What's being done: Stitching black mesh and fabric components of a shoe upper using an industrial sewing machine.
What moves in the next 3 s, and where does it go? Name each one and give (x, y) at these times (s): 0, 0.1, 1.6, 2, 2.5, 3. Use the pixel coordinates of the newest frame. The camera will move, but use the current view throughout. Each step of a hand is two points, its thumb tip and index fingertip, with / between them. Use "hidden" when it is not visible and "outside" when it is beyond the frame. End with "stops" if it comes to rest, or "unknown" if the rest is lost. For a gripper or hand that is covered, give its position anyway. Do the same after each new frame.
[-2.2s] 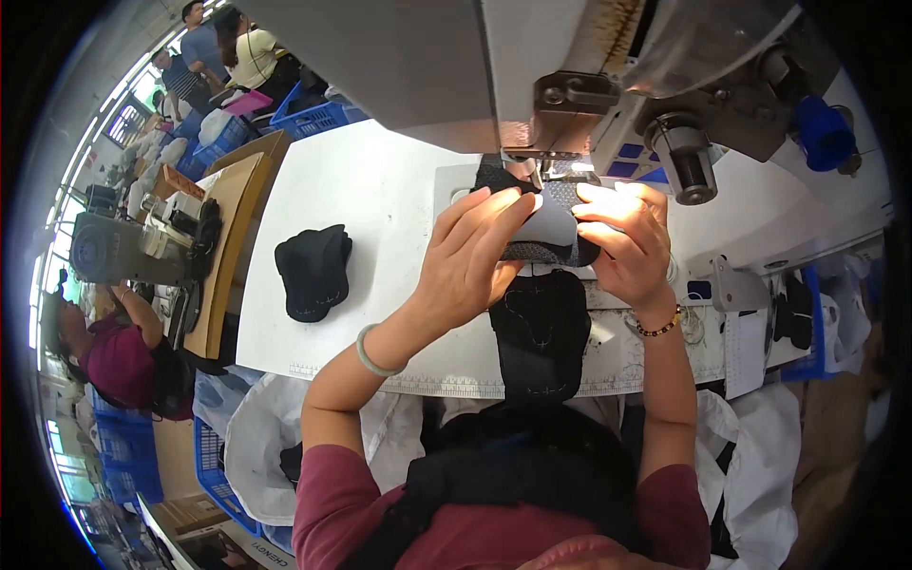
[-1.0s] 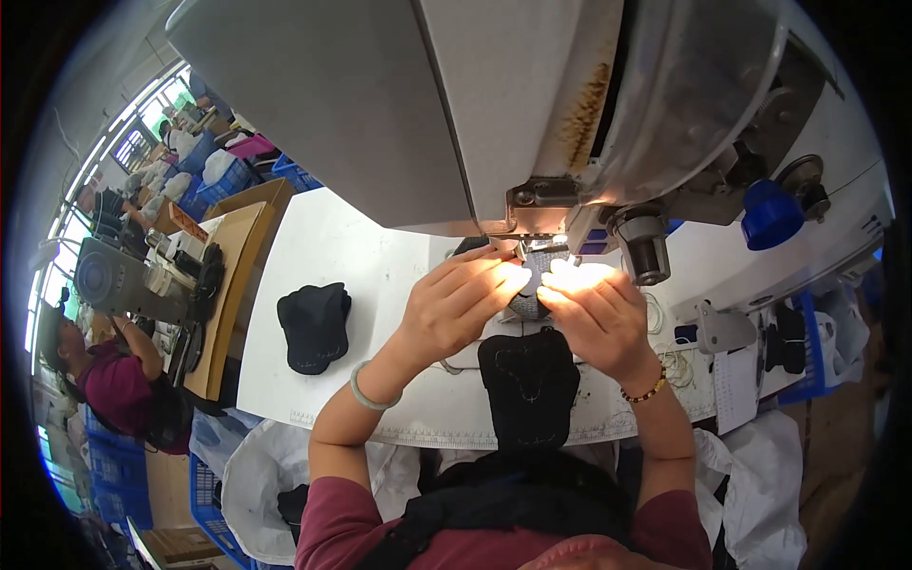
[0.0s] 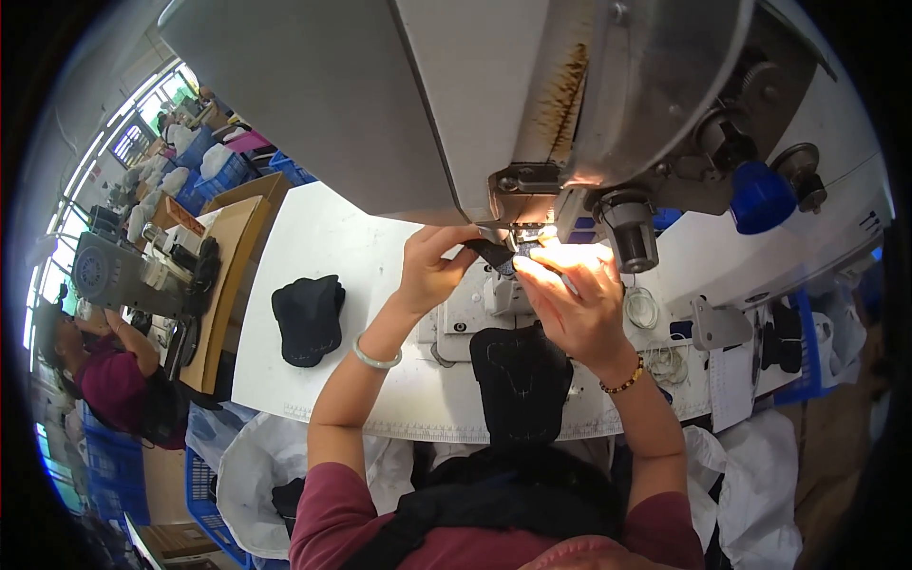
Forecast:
black mesh shoe tongue with stitched patch: (499, 256) (508, 256) (518, 259) (523, 257) (518, 257) (481, 259)
left hand: (474, 249)/(482, 235) (472, 250)/(482, 235) (484, 268)/(498, 250) (482, 274)/(501, 255) (478, 283)/(500, 259) (524, 302)/(517, 276)
right hand: (533, 283)/(522, 266) (547, 287)/(540, 273) (854, 417)/(853, 382) (543, 314)/(547, 306) (538, 309)/(544, 303) (553, 294)/(560, 288)

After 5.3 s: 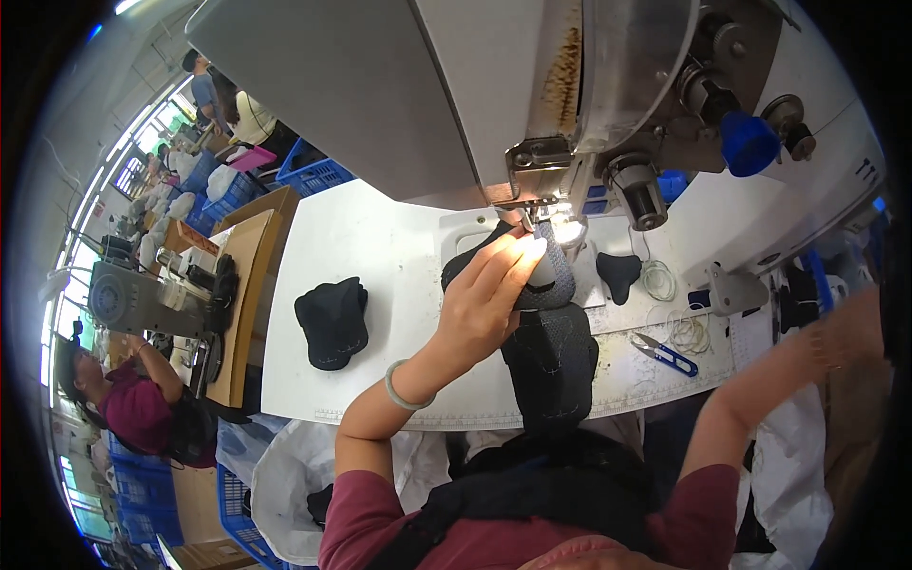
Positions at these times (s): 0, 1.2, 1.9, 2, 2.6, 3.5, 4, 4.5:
black mesh shoe tongue with stitched patch: (539, 271) (528, 260) (531, 250) (531, 250) (526, 239) (501, 268) (502, 268) (511, 270)
left hand: (507, 287)/(539, 249) (514, 290)/(529, 266) (512, 265)/(524, 249) (511, 264)/(524, 248) (495, 246)/(504, 226) (499, 230)/(504, 225) stops

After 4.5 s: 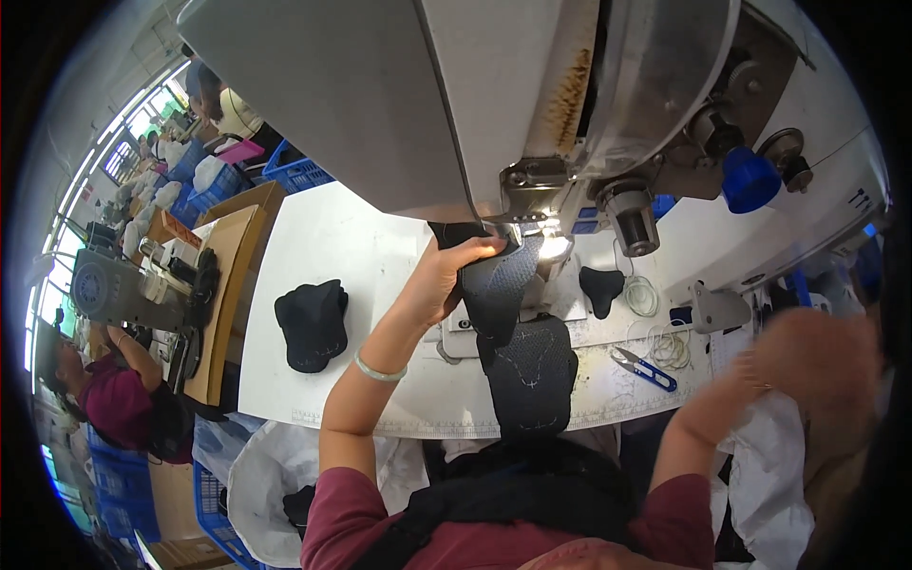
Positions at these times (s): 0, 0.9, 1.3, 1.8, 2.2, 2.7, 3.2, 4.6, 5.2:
black mesh shoe tongue with stitched patch: (494, 281) (507, 281) (545, 287) (538, 284) (531, 278) (513, 272) (517, 276) (538, 400) (318, 314)
left hand: (487, 245)/(492, 232) (493, 257)/(506, 248) (529, 278)/(533, 271) (518, 272)/(521, 264) (509, 252)/(506, 241) (490, 244)/(497, 228) (484, 236)/(493, 225) (495, 365)/(493, 356) (302, 293)/(297, 304)

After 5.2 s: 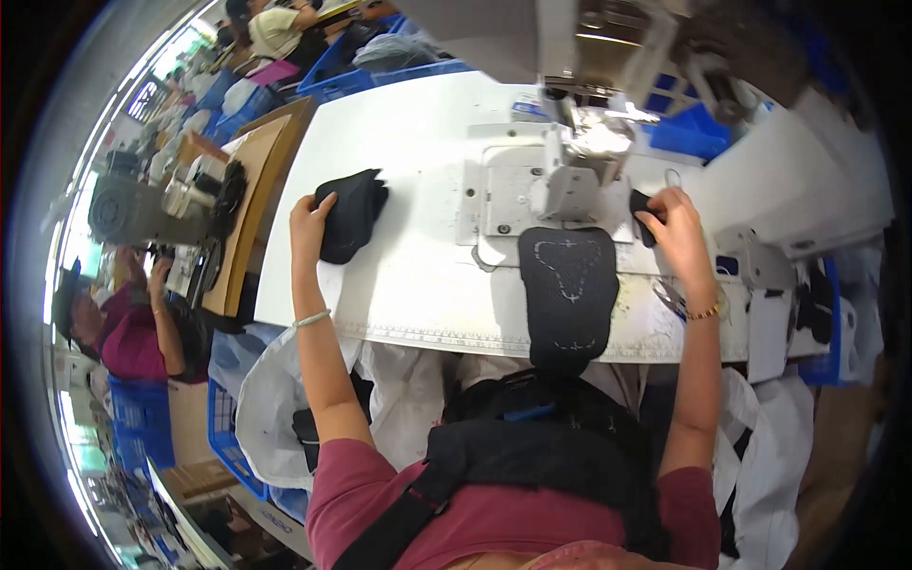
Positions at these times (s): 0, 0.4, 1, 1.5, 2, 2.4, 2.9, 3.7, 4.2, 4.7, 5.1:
black mesh shoe tongue with stitched patch: (346, 217) (365, 216) (373, 207) stops
black mesh shoe tongue with chalk outline: (569, 295) (569, 295) (569, 295) (569, 295) (569, 291) (567, 284) (566, 194) (573, 197) (570, 204) (559, 196) (568, 174)
small black T-shaped patch: (643, 214) (644, 210) (643, 210) (642, 209) (647, 228) (569, 267) (581, 195) (577, 185) (576, 185) (558, 171) (558, 139)
stack of sewn black shoe tongues: (361, 212) (372, 215) stops
left hand: (331, 195)/(325, 207) (367, 202)/(317, 182) (391, 218)/(346, 172) (407, 227)/(353, 186) (545, 269)/(543, 229) (532, 263)/(529, 238) (563, 196)/(574, 185) (566, 195)/(579, 202) (565, 187)/(574, 196) (552, 175)/(563, 187) (543, 129)/(554, 131)
right hand: (646, 212)/(658, 207) (650, 214)/(659, 214) (647, 215)/(658, 214) (648, 212)/(657, 212) (642, 237)/(650, 235) (561, 293)/(570, 290) (587, 226)/(607, 205) (587, 202)/(600, 216) (604, 205)/(618, 213) (600, 226)/(574, 226) (574, 206)/(569, 165)

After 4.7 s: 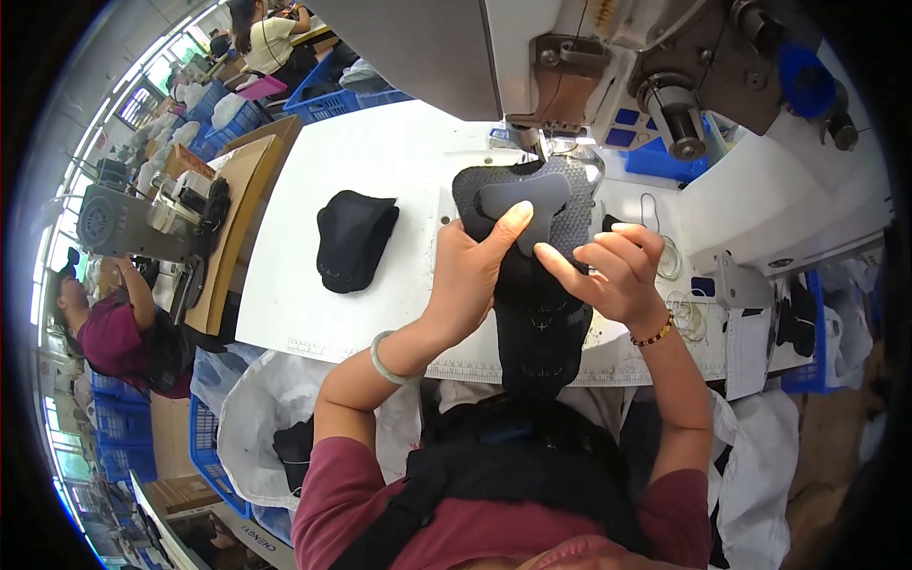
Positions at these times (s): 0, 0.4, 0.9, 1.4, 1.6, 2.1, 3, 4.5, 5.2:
black mesh shoe tongue with chalk outline: (527, 228) (535, 210) (541, 217) (539, 218) (542, 218) (544, 220) (548, 221) (542, 206) (545, 199)
small black T-shaped patch: (527, 202) (528, 171) (532, 178) (533, 178) (535, 179) (540, 178) (538, 180) (508, 166) (491, 193)
left hand: (521, 207)/(534, 218) (514, 160)/(526, 161) (516, 163)/(531, 157) (516, 158)/(529, 163) (526, 169)/(532, 169) (531, 172)/(532, 174) (532, 182)/(533, 169) (521, 170)/(528, 161) (525, 194)/(525, 183)
right hand: (570, 255)/(543, 257) (545, 236)/(539, 196) (557, 229)/(548, 197) (556, 228)/(550, 194) (556, 223)/(552, 191) (556, 223)/(554, 190) (568, 226)/(552, 197) (588, 226)/(577, 208) (610, 184)/(607, 162)

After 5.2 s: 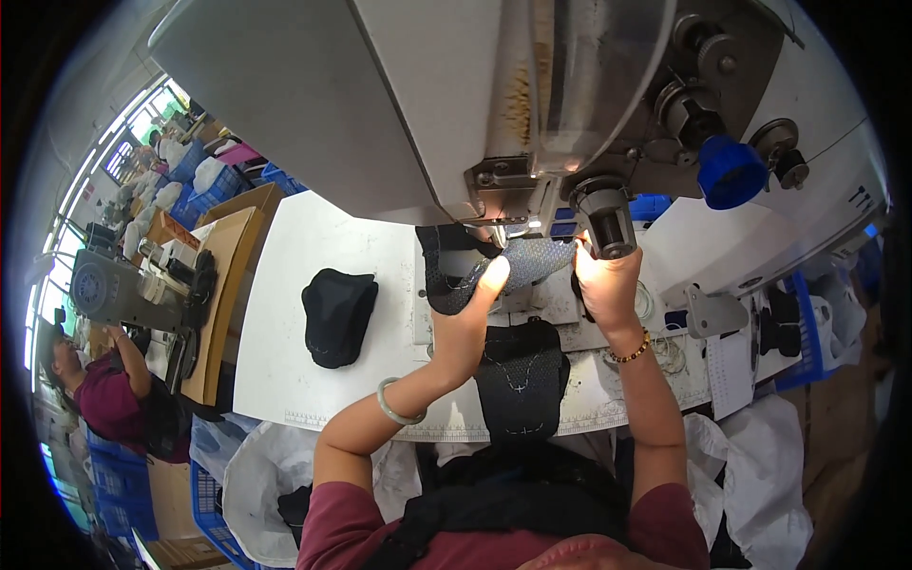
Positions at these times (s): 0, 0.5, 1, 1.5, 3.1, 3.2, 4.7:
black mesh shoe tongue with chalk outline: (513, 264) (494, 274) (496, 277) (494, 276) (514, 271) (514, 270) (509, 254)
small black T-shaped patch: (459, 271) (467, 273) (490, 279) (494, 273) (514, 261) (513, 260) (500, 248)
left hand: (490, 271)/(489, 258) (472, 246)/(476, 233) (476, 251)/(481, 236) (496, 309)/(497, 304) (482, 294)/(503, 267) (482, 293)/(502, 265) (460, 272)/(490, 251)
right hand: (571, 245)/(566, 225) (561, 272)/(551, 265) (530, 295)/(520, 286) (544, 289)/(542, 280) (548, 285)/(536, 274) (547, 285)/(535, 274) (524, 286)/(520, 271)

